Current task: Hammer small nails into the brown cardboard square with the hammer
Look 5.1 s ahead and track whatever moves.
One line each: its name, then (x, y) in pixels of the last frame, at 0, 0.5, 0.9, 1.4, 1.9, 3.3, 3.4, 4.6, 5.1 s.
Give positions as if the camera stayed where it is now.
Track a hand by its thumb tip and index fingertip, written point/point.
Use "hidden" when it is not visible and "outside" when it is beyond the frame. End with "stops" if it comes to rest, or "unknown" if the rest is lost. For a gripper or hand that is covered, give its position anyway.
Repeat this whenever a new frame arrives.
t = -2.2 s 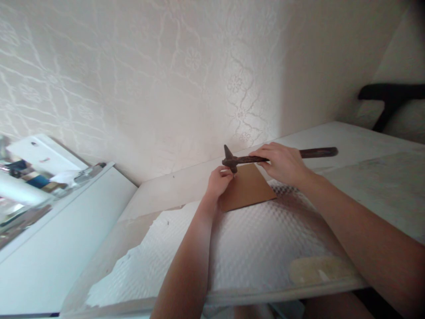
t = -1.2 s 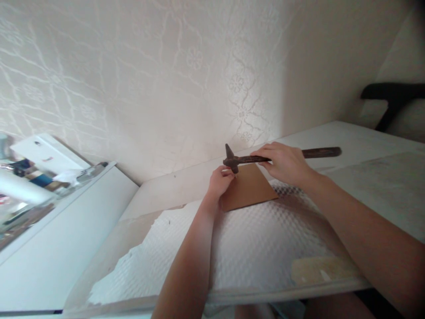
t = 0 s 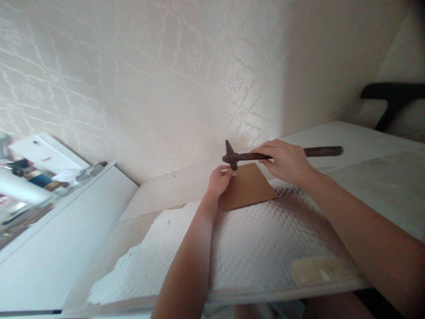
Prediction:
right hand: (263, 157)/(251, 155) (263, 157)/(251, 155) (262, 158)/(251, 156) (263, 158)/(252, 156) (263, 156)/(252, 153) (264, 157)/(253, 157) (265, 155)/(253, 152) (264, 153)/(252, 148) (265, 152)/(253, 146)

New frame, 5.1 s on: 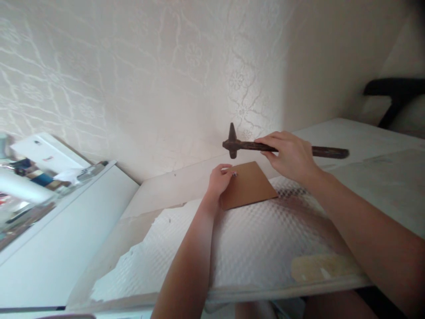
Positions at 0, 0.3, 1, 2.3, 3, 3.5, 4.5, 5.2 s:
hammer with dark wooden handle: (277, 149) (273, 151) (275, 156) (271, 158) (275, 155) (273, 156) (274, 156) (280, 156)
right hand: (265, 150)/(253, 144) (264, 151)/(252, 147) (263, 158)/(251, 156) (262, 159)/(250, 157) (263, 157)/(251, 154) (263, 158)/(251, 156) (262, 158)/(251, 156) (266, 156)/(259, 148)

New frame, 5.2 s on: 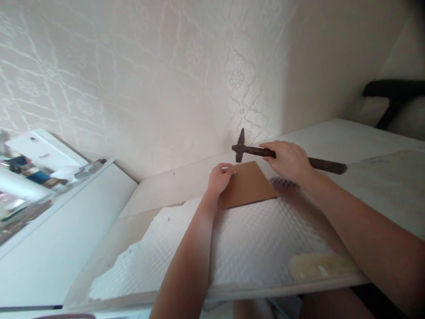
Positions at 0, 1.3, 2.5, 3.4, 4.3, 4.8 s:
hammer with dark wooden handle: (280, 155) (292, 165) (292, 165) (292, 165) (292, 164) (282, 150)
small metal nail: hidden (172, 166) (231, 164) (237, 171) stops
left hand: (233, 171)/(232, 167) (176, 172)/(173, 166) (236, 161)/(237, 159) (235, 173)/(239, 170) (232, 162)/(238, 171) (225, 157)/(236, 167)
right hand: (266, 155)/(259, 147) (241, 176)/(237, 169) (242, 176)/(238, 168) (242, 176)/(239, 171) (274, 157)/(275, 153) (269, 150)/(262, 142)

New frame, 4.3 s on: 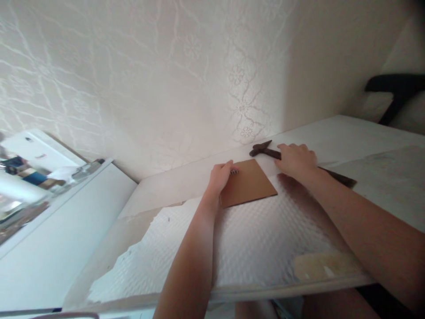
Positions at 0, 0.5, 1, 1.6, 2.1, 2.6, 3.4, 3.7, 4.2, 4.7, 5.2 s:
hammer with dark wooden handle: (294, 161) (284, 148) (278, 151) (279, 149) (277, 150) (279, 147) (281, 147) (279, 148) (278, 150) (277, 149) (278, 146)
left hand: (232, 160)/(238, 169) (225, 156)/(236, 165) (223, 155)/(235, 164) (223, 155)/(234, 164) (224, 156)/(235, 164) (225, 156)/(235, 164) (236, 171)/(234, 165) stops
right hand: (275, 155)/(276, 150) (270, 148)/(262, 140) (265, 154)/(254, 149) (266, 152)/(253, 148) (266, 153)/(253, 149) (267, 151)/(254, 145) (268, 149)/(255, 146) (267, 150)/(254, 147) (264, 152)/(251, 151) (264, 152)/(251, 150) (267, 147)/(254, 143)

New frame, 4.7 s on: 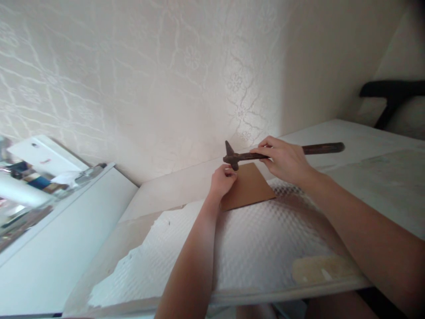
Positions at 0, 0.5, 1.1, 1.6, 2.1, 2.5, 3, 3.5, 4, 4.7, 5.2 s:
right hand: (263, 156)/(250, 154) (266, 151)/(253, 147) (262, 157)/(249, 156) (265, 153)/(252, 149) (266, 151)/(255, 145) (266, 152)/(255, 146) (265, 155)/(252, 151) (264, 158)/(251, 156) (266, 153)/(254, 149) stops

